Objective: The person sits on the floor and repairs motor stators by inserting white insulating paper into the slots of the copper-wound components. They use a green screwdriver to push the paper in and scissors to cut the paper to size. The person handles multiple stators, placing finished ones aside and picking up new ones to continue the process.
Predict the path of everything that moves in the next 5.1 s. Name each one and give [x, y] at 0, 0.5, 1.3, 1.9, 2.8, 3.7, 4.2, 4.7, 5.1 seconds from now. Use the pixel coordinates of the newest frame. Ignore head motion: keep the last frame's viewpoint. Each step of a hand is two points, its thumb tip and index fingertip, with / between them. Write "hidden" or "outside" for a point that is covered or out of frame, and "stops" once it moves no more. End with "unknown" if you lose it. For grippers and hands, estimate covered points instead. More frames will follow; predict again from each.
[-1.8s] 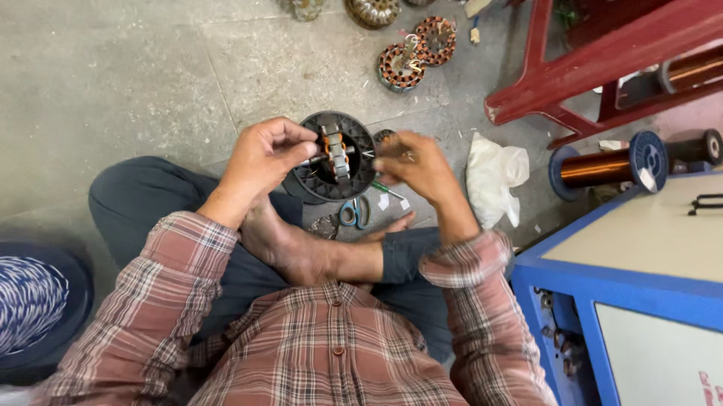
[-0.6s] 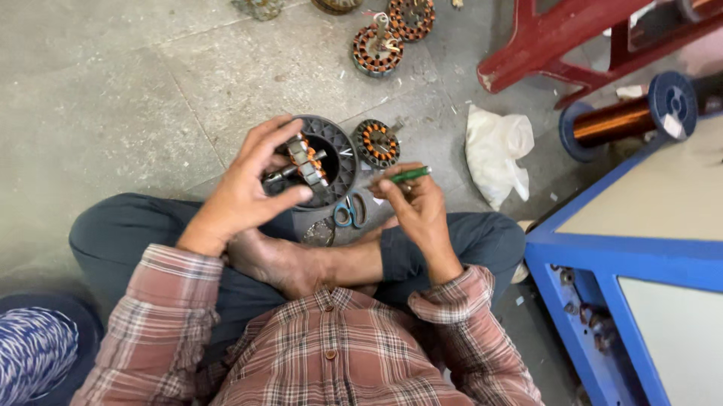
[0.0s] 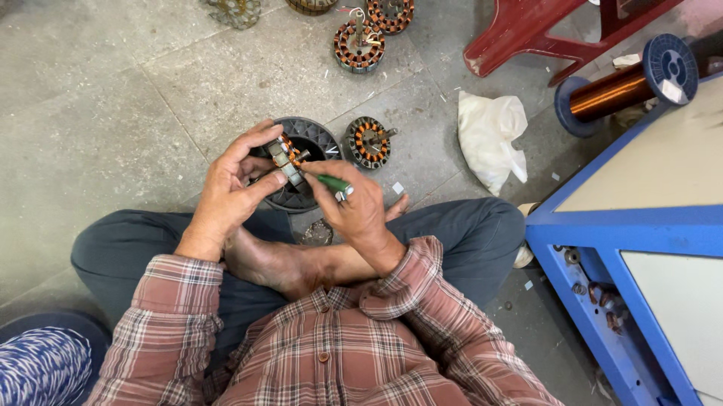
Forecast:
copper-wound stator with white paper inserts: [286, 161] [288, 164] [285, 164] [291, 170] [286, 171] stops
green screwdriver: [329, 182] [325, 152] [330, 171] [312, 146] [302, 114] [311, 137] [405, 157] [397, 172] [397, 172]
left hand: [285, 180]/[278, 131] [283, 180]/[278, 135] [283, 183]/[280, 137] [299, 204]/[271, 173] [297, 204]/[272, 184] [299, 200]/[272, 181] [301, 203]/[254, 124] [301, 215]/[260, 139] [300, 217]/[243, 146]
right hand: [308, 178]/[316, 163] [309, 166]/[317, 147] [309, 175]/[311, 165] [295, 158]/[296, 135] [289, 146]/[283, 101] [297, 158]/[304, 135] [409, 176]/[409, 160] [377, 202]/[374, 189] [363, 204]/[360, 199]

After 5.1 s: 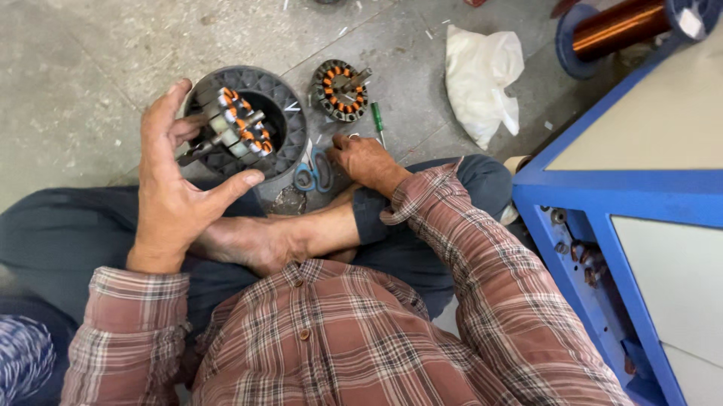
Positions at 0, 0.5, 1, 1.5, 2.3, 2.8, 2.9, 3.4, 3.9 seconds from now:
blue-handled scissors: [311, 169] [311, 169] [311, 144] [311, 126] [315, 134] stops
small white insulating paper piece: [346, 153] [346, 153] [346, 153] [346, 153] [346, 153] [328, 168] [324, 171] [305, 187] [297, 195]
left hand: [259, 178]/[177, 93] [249, 205]/[233, 204] [299, 196]/[301, 179] [309, 153]/[319, 121] [301, 175]/[303, 160] [247, 213]/[252, 197] [247, 219]/[254, 199] [256, 217]/[264, 199] [289, 203]/[289, 178]
right hand: [337, 160]/[334, 155] [322, 185]/[319, 165] [335, 177]/[330, 168] [340, 177]/[333, 177] [328, 174]/[318, 175] [311, 188]/[301, 186] [310, 188]/[295, 187] [309, 183]/[304, 175] [320, 152]/[317, 139]

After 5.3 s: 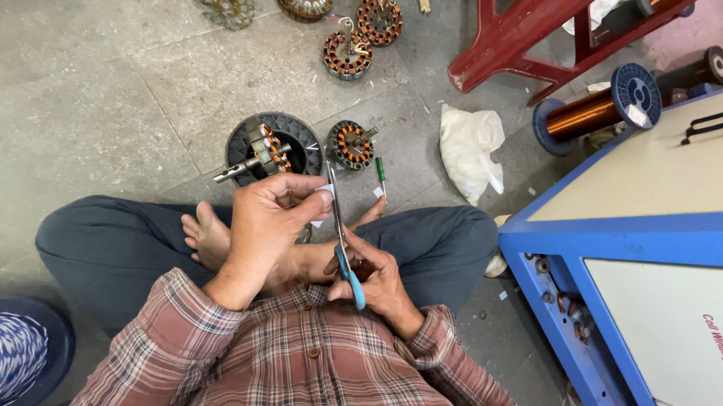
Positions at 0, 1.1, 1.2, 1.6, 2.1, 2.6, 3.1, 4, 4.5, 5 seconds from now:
blue-handled scissors: [345, 248] [352, 216] [344, 218] [331, 199] stops
small white insulating paper piece: [325, 192] [311, 202] [306, 210] [309, 220] [319, 224] [325, 232] [329, 236] [322, 232] [318, 230] [312, 197]
left hand: [325, 196]/[325, 183] [310, 208]/[313, 191] [305, 214]/[312, 195] [301, 228]/[302, 210] [312, 229]/[314, 216] [316, 240]/[317, 227] [321, 242]/[323, 231] [317, 244]/[317, 231] [311, 235]/[307, 226] [297, 215]/[295, 188]
right hand: [333, 301]/[341, 225] [339, 241]/[351, 190] [329, 228]/[336, 182] [332, 216]/[329, 191] [322, 228]/[323, 220] [334, 240]/[332, 225] [335, 243]/[336, 230] [332, 239]/[330, 229] [329, 237]/[327, 226] [319, 208]/[312, 190]

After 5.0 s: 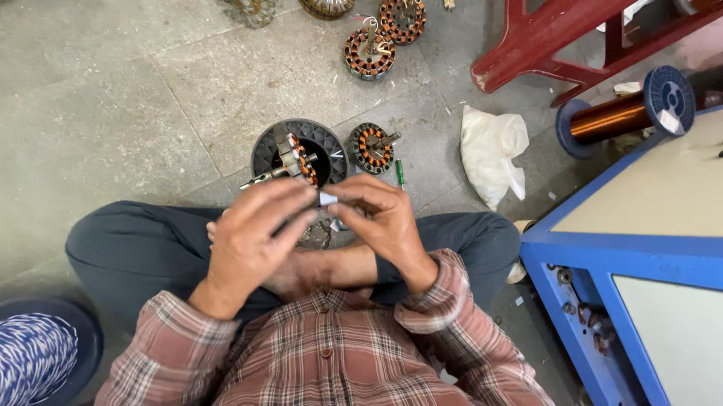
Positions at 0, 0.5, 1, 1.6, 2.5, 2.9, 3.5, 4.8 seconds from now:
small white insulating paper piece: [328, 198] [316, 170] [312, 171] [306, 167] [306, 169] [305, 172] hidden hidden
left hand: [314, 218]/[312, 192] [291, 182]/[283, 130] [293, 181]/[283, 134] [289, 179]/[282, 138] [289, 177]/[275, 141] [289, 184]/[282, 172] [295, 188]/[287, 176] [293, 179]/[290, 168]
right hand: [335, 210]/[328, 192] [321, 179]/[323, 166] [319, 181]/[318, 168] [318, 179]/[313, 167] [317, 178]/[308, 162] [313, 178]/[307, 165] [316, 181]/[312, 171] [322, 169]/[326, 163]

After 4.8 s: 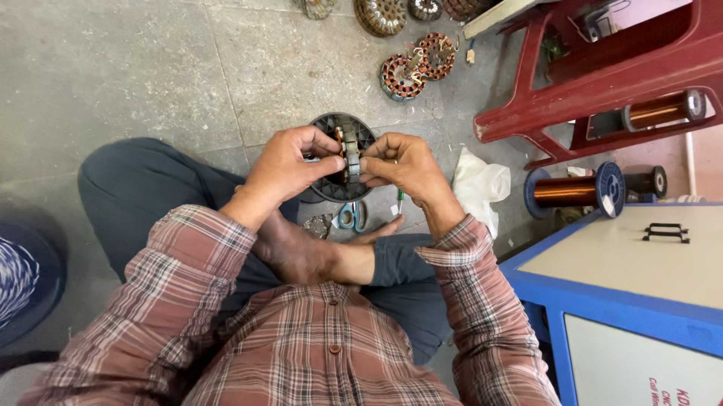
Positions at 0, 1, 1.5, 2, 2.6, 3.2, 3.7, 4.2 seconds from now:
copper-wound stator with white paper inserts: [349, 155] [362, 148] [381, 152] [379, 149] [365, 148] [370, 144] [320, 93] [226, 60]
left hand: [341, 163]/[337, 152] [359, 195]/[354, 101] [363, 197]/[378, 113] [373, 186]/[367, 97] [367, 177]/[347, 110] [341, 146]/[340, 95] [299, 107]/[290, 46] [235, 84]/[197, 23]
right hand: [364, 161]/[367, 157] [402, 200]/[411, 194] [395, 200]/[405, 188] [396, 201]/[406, 186] [397, 204]/[405, 186] [397, 202]/[405, 186] [398, 200]/[406, 185] [407, 184]/[417, 170]

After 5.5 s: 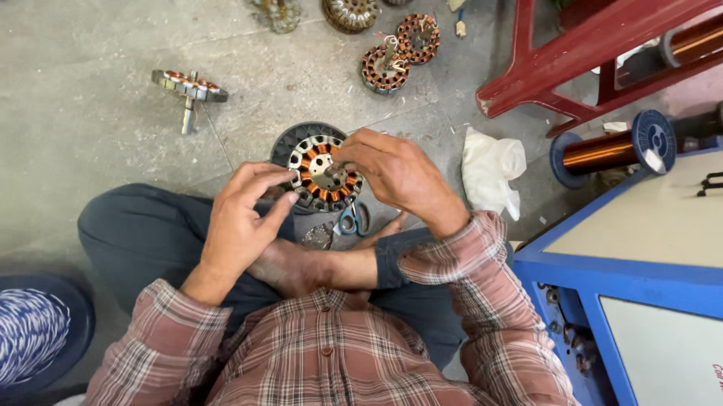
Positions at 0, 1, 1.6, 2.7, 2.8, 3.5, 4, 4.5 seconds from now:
dark round stator with copper coils and shaft: [324, 173] [314, 173] [313, 171] [303, 168] [302, 175] [322, 178] stops
left hand: [293, 198]/[291, 173] [298, 192]/[300, 172] [322, 182]/[303, 166] [315, 116]/[316, 111] [327, 120]/[328, 116] [311, 131]/[313, 104] [341, 168]/[337, 165] [318, 153]/[319, 156]
right hand: [354, 163]/[337, 154] [342, 155]/[342, 142] [353, 124]/[348, 108] [313, 196]/[314, 176] [297, 191]/[307, 177] [336, 157]/[335, 157] [355, 134]/[352, 129] [370, 141]/[360, 102]

